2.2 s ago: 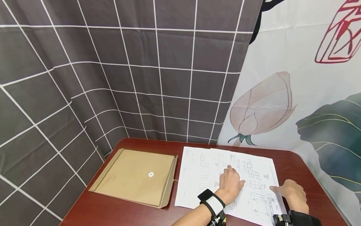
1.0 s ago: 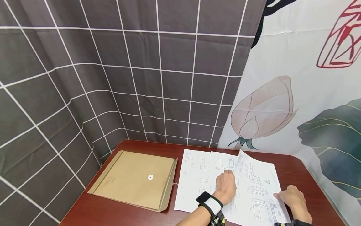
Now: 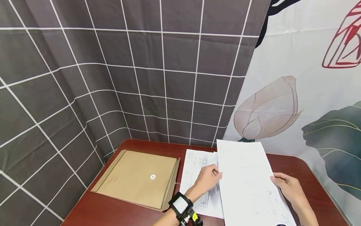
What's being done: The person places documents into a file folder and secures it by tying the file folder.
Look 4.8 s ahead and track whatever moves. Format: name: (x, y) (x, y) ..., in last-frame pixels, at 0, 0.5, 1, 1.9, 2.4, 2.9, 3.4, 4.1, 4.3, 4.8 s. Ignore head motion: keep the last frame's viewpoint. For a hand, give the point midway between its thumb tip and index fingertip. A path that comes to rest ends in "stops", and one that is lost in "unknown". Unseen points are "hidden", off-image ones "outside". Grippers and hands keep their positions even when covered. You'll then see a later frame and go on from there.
white printed drawing sheet: (249, 183) (231, 180) (217, 181) (206, 193) (202, 192) (198, 176) (203, 179) (211, 179) (212, 180) (215, 182)
left hand: (223, 175) (204, 175) (187, 178) (165, 174) (161, 179) (158, 175) (159, 180) (173, 201) (173, 199) (170, 194)
right hand: (276, 177) (257, 173) (240, 170) (225, 179) (228, 179) (242, 168) (245, 165) (254, 170) (254, 171) (257, 173)

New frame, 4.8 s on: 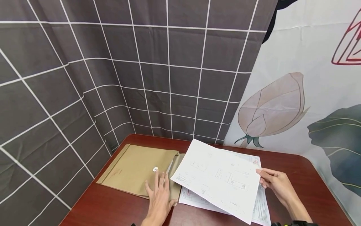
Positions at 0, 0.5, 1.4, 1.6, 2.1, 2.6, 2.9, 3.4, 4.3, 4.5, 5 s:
white printed drawing sheet: (218, 178) (211, 184) (199, 185) (196, 184) (186, 179) (181, 176) (179, 176) (178, 175) (177, 175) stops
right hand: (260, 170) (251, 175) (234, 177) (231, 175) (221, 168) (215, 165) (211, 164) (205, 162) (195, 159) (192, 159) (189, 158)

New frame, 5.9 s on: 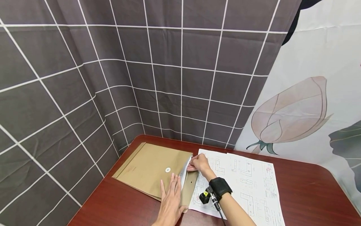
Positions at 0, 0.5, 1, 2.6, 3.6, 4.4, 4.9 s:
white printed drawing sheet: (250, 188) (250, 188) (250, 188) (249, 190) (249, 189) (251, 185) (245, 183)
right hand: (192, 163) (189, 164) (191, 166) (284, 190) (277, 195) (281, 194) (273, 189)

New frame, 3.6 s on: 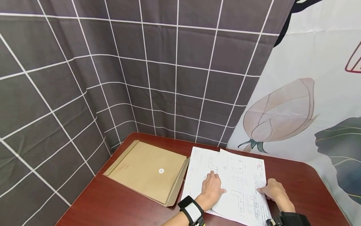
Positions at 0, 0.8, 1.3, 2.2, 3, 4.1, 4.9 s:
white printed drawing sheet: (240, 186) (242, 183) (237, 180) (217, 176) (208, 187) (209, 186) (210, 167)
left hand: (223, 185) (221, 182) (212, 178) (194, 174) (178, 156) (173, 167) (170, 167)
right hand: (266, 192) (270, 190) (262, 186) (244, 178) (237, 185) (236, 179) (254, 161)

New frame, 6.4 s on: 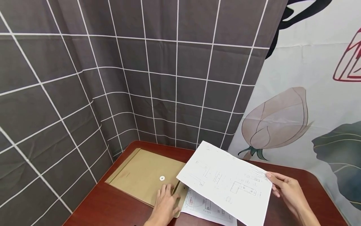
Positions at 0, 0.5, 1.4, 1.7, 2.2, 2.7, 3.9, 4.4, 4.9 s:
white printed drawing sheet: (227, 182) (228, 186) (227, 191) (221, 194) (210, 195) (208, 194) (208, 194) (200, 190) (196, 187)
left hand: (182, 204) (183, 206) (179, 195) (178, 195) stops
right hand: (269, 174) (269, 179) (269, 188) (261, 190) (248, 192) (243, 190) (242, 184) (233, 178) (228, 174)

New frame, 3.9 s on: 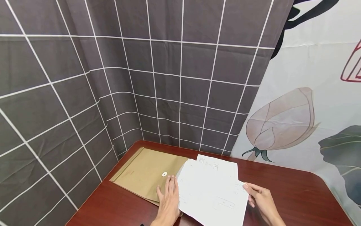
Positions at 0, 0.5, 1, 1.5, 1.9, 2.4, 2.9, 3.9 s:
white printed drawing sheet: (211, 194) (203, 190) (199, 187) (193, 187) (190, 186) (187, 185) stops
right hand: (246, 185) (237, 179) (232, 174) (225, 171) (220, 170) (214, 167) (211, 167) (203, 164)

